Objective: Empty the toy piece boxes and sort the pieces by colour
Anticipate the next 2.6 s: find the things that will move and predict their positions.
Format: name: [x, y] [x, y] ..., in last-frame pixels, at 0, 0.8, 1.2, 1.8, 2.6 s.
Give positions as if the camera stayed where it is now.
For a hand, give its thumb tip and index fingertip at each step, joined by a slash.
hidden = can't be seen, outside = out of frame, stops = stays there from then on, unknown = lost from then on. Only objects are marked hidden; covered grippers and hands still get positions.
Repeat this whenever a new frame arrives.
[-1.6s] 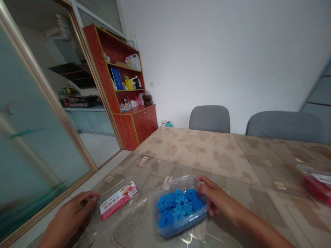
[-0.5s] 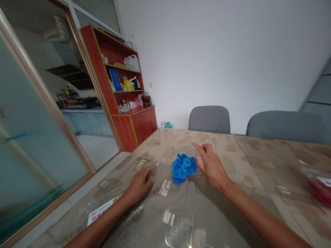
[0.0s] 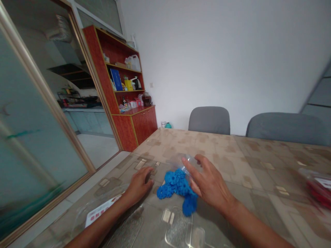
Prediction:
clear plastic box: [185, 174] [179, 163] [159, 148] [163, 144] [163, 144]
clear plastic box: [318, 189] [318, 189] [318, 189] outside outside
clear lid with red and white label: [321, 180] [321, 180] [321, 180] outside outside
blue toy gear pieces: [178, 189] [183, 197] stops
red toy pieces: [320, 192] [320, 192] [320, 192] outside outside
left hand: [152, 180]/[155, 170] [164, 156]/[164, 147] [150, 146]/[147, 145] [193, 158]/[199, 149] [222, 221]/[225, 212]
right hand: [194, 176]/[182, 160] [198, 155]/[193, 151] [221, 178]/[216, 178] outside/[330, 198] outside

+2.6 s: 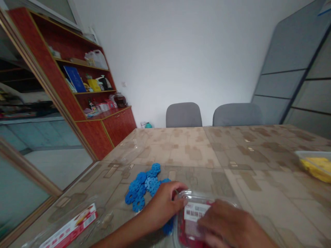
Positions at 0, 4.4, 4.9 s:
clear plastic box: [204, 224] [172, 228] [163, 223]
clear lid with red and white label: [204, 212] [186, 223] [122, 225]
red toy pieces: [197, 233] [167, 233] [172, 224]
left hand: [186, 202]/[190, 195] [176, 202]/[164, 220] unknown

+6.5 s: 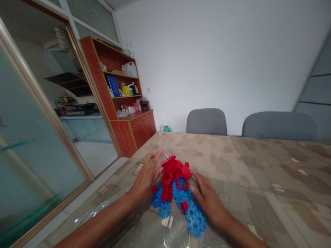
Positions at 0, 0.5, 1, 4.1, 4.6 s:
clear plastic box: [165, 164] [148, 140] [153, 146] stops
left hand: [161, 167]/[163, 151] [143, 141]/[137, 130] [145, 147]/[141, 141] outside outside/[207, 243]
right hand: [191, 187]/[190, 174] [191, 184]/[188, 175] [192, 182]/[189, 175] outside [217, 245]/[211, 242]

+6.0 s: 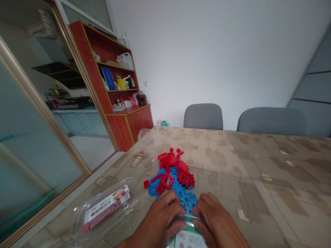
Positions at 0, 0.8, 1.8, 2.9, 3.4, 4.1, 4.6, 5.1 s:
clear plastic box: [187, 236] [181, 236] [180, 237] [183, 239] [184, 236] [187, 243] [187, 247] [185, 246]
clear lid with red and white label: [188, 238] [183, 239] [180, 239] [183, 241] [185, 240] [190, 247] stops
green toy gear pieces: [173, 242] [171, 243] hidden hidden hidden outside stops
left hand: [182, 223]/[184, 222] [175, 229]/[174, 220] [177, 237]/[176, 226] [174, 237]/[177, 228] [175, 235]/[177, 226] [178, 236]/[177, 226] outside/[173, 234] [177, 241]/[175, 229]
right hand: [197, 220]/[195, 223] [192, 227]/[185, 221] [187, 234]/[185, 227] [189, 238]/[187, 227] [191, 236]/[190, 226] [194, 237]/[190, 228] [189, 236]/[185, 231] [189, 233]/[187, 229]

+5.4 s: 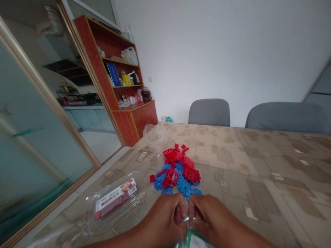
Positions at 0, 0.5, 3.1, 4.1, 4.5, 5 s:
clear plastic box: [192, 236] [191, 236] hidden [170, 144] [162, 132] [178, 129]
clear lid with red and white label: [197, 240] [193, 240] [117, 196] [120, 193] stops
green toy gear pieces: [188, 240] [187, 240] hidden [174, 148] [180, 161] [180, 161]
left hand: [187, 227]/[183, 222] [190, 223]/[190, 221] [128, 179]/[132, 177] [164, 143]/[170, 132] [163, 135]/[166, 123] [177, 123]/[175, 120]
right hand: [195, 227]/[193, 221] [205, 235]/[203, 225] unknown

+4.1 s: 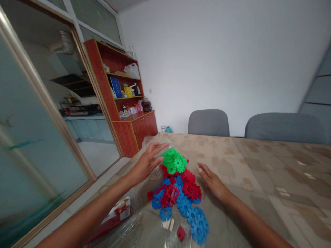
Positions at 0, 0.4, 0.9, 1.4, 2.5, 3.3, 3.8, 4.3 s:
clear plastic box: [170, 157] [161, 144] [177, 141] [177, 142] [176, 143] [181, 144] [181, 144] [184, 144]
clear lid with red and white label: [115, 214] [115, 214] [115, 214] [115, 214] [115, 214] [121, 203] [127, 196] [142, 177]
green toy gear pieces: [174, 161] [180, 175] [180, 175] [180, 175] [178, 177] [182, 178] [182, 178] [178, 179]
left hand: [163, 156]/[169, 144] [162, 148]/[165, 135] [177, 134]/[174, 131] [167, 146]/[166, 137] unknown
right hand: [198, 168]/[194, 163] [193, 172]/[187, 168] [205, 168]/[201, 167] [197, 156]/[196, 152] [190, 170]/[188, 172] [185, 154]/[184, 149] [184, 153]/[183, 148] [190, 179]/[186, 172]

